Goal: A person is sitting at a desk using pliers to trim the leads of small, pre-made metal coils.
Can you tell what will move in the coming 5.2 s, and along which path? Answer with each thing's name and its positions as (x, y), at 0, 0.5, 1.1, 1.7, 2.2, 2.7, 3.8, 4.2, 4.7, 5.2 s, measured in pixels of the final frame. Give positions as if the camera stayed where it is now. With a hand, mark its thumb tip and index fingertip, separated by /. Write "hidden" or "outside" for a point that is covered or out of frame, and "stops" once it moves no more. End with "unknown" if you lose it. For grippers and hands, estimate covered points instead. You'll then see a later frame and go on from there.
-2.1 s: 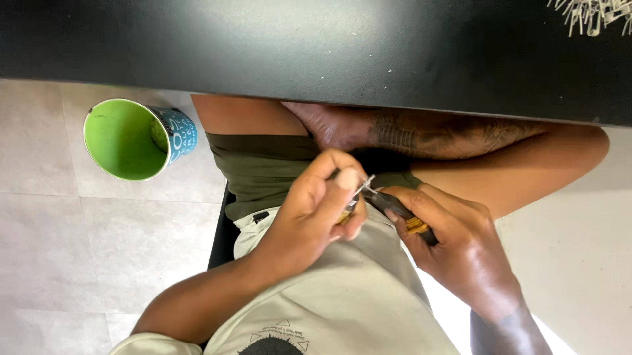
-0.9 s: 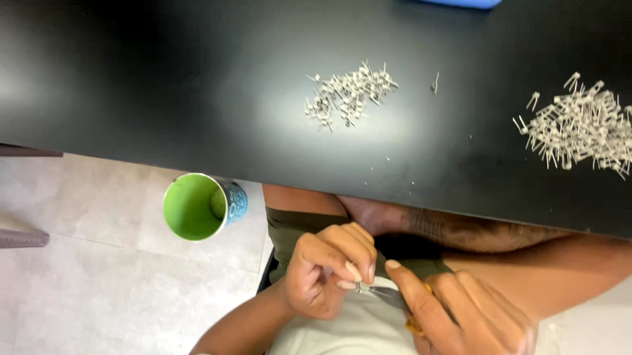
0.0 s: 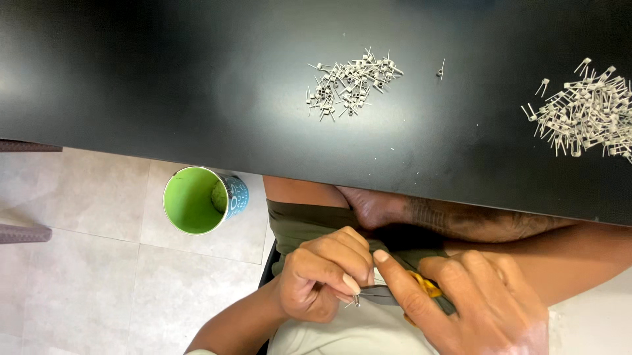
pliers with yellow and black handles: (411, 290) (411, 303) (397, 311) (391, 317) (394, 337) (446, 333) (397, 291) (399, 294) (455, 303) (527, 308)
yellow-handled metal awl: (354, 297) (353, 302) (353, 295) (341, 303) (340, 340) (360, 265) (361, 253) (360, 256) (364, 255) (468, 153)
small metal coil: (355, 300) (354, 304) (355, 300) (342, 307) (342, 340) (376, 265) (377, 252) (374, 256) (390, 269) (496, 162)
left hand: (352, 286)/(354, 291) (344, 299)/(349, 291) (350, 296)/(346, 289) (331, 294)/(340, 293) (343, 328)/(343, 326) (368, 261)/(365, 271) (376, 247)/(363, 259) (373, 250)/(361, 259) (392, 259)/(375, 269) (470, 145)/(428, 141)
right hand: (414, 266)/(383, 250) (425, 288)/(393, 254) (410, 297)/(380, 267) (405, 306)/(377, 275) (411, 301)/(381, 296) (434, 316)/(422, 295) (379, 287)/(383, 270) (380, 293)/(380, 271) (430, 300)/(426, 270) (498, 303)/(493, 271)

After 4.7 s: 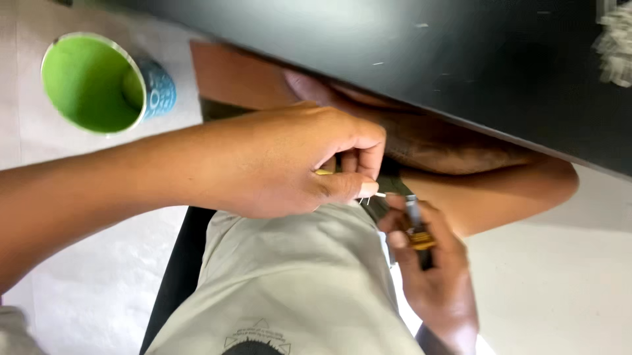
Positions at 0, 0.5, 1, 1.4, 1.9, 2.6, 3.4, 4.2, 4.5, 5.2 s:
pliers with yellow and black handles: (420, 235) (487, 242) (542, 97) outside outside (530, 205) (390, 210) (390, 220) (390, 229) (411, 310)
yellow-handled metal awl: (338, 178) (510, 49) (406, 159) (348, 219) (346, 225) (389, 182) (334, 175) (331, 184) (326, 187) (344, 336)
small metal coil: (367, 198) (541, 69) hidden hidden hidden hidden hidden hidden hidden hidden
small metal coil: hidden hidden hidden hidden hidden (454, 176) (374, 164) (377, 179) (374, 185) (342, 337)
left hand: (374, 186)/(351, 198) (518, 36)/(463, 19) (381, 218)/(360, 222) (366, 225)/(345, 230) (362, 234)/(336, 236) (421, 199)/(463, 155) (363, 183)/(368, 169) (376, 171)/(349, 195) (372, 179)/(359, 207) (356, 327)/(327, 343)
right hand: (395, 231)/(393, 198) (462, 236)/(460, 203) (549, 56)/(566, 46) outside outside (443, 178)/(462, 177) (371, 207)/(378, 175) (364, 215)/(362, 195) (363, 222)/(362, 200) (413, 284)/(391, 275)

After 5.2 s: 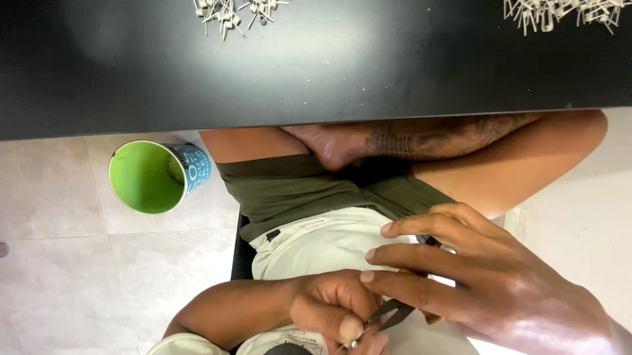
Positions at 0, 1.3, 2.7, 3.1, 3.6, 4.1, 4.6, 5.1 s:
pliers with yellow and black handles: (403, 306) (392, 231) (406, 223) (411, 210) (401, 226) (350, 255) (342, 237) (340, 240)
yellow-handled metal awl: (353, 343) (345, 199) (346, 213) (347, 208) (333, 206) (266, 240) (273, 256) (284, 259)
small metal coil: (352, 344) (355, 195) (358, 193) (356, 181) (334, 206) (269, 240) (274, 256) (285, 259)
left hand: (355, 332)/(345, 353) (347, 197)/(356, 213) (351, 184)/(355, 201) (347, 196)/(357, 182) (318, 209)/(320, 202) (255, 237)/(258, 229) (261, 244)/(272, 251) (277, 244)/(281, 253)
right hand: (407, 281)/(371, 278) (370, 227)/(367, 200) (391, 214)/(384, 201) (402, 197)/(388, 192) (404, 192)/(369, 186) (348, 250)/(323, 197) (355, 204)/(304, 191) (337, 218)/(299, 198)

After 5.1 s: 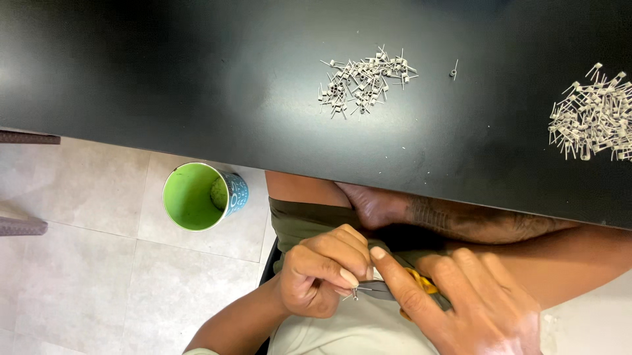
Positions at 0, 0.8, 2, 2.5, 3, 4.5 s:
pliers with yellow and black handles: (407, 287) (404, 312) (389, 310) (392, 330) (455, 324) (403, 287)
yellow-handled metal awl: (354, 292) (353, 294) (333, 303) (339, 334) (346, 242) (371, 255)
small metal coil: (355, 292) (355, 297) (335, 306) (342, 332) (370, 234) (378, 253)
left hand: (351, 278)/(353, 286) (349, 295)/(347, 286) (327, 292)/(333, 294) (337, 323)/(343, 320) (374, 225)/(363, 242) (383, 245)/(369, 258)
right hand: (406, 268)/(377, 245) (416, 296)/(385, 264) (392, 315)/(368, 275) (407, 292)/(380, 292) (422, 315)/(415, 294) (385, 289)/(384, 272)

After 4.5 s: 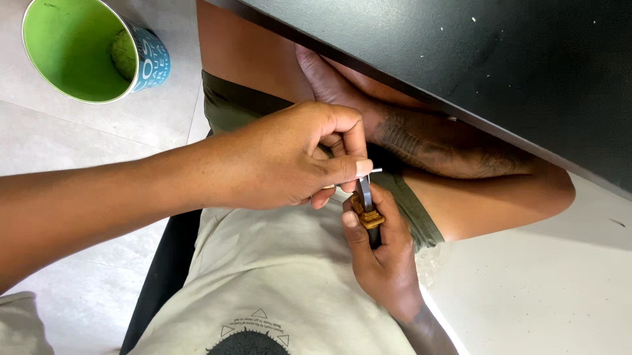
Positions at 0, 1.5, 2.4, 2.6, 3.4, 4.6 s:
pliers with yellow and black handles: (370, 214) (451, 243) outside outside (588, 222) (404, 221)
yellow-handled metal awl: (354, 176) (577, 100) hidden hidden (422, 188) (368, 189)
small metal coil: hidden hidden hidden hidden (492, 179) (418, 182)
left hand: (373, 166)/(351, 180) (571, 84)/(530, 80) (391, 237)/(370, 237) (385, 239)/(372, 239) (456, 205)/(500, 156) (402, 199)/(411, 185)
right hand: (350, 215)/(349, 194) (432, 241)/(427, 199) outside outside (493, 180)/(514, 177) (384, 214)/(388, 192)

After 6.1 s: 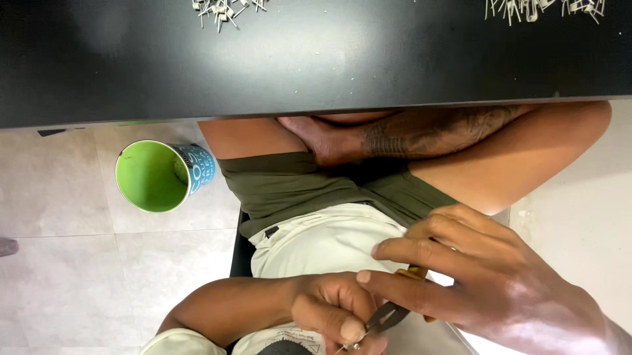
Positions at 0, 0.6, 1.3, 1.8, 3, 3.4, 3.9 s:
pliers with yellow and black handles: (400, 306) (407, 276) (434, 224) (390, 233) (410, 223) (412, 217) (393, 252)
yellow-handled metal awl: (355, 346) (348, 329) (345, 249) (344, 201) (344, 209) (344, 210) (315, 232)
small metal coil: (354, 346) (348, 328) (351, 247) (352, 197) (354, 195) (352, 189) (316, 233)
left hand: (358, 336)/(339, 348) (346, 320)/(326, 354) (346, 207)/(370, 211) (342, 201)/(354, 216) (344, 192)/(354, 195) (343, 203)/(350, 187) (298, 233)/(302, 218)
right hand: (394, 277)/(379, 282) (398, 240)/(369, 240) (398, 218)/(395, 202) (372, 223)/(363, 201) (402, 209)/(386, 204) (409, 199)/(379, 192) (388, 237)/(358, 194)

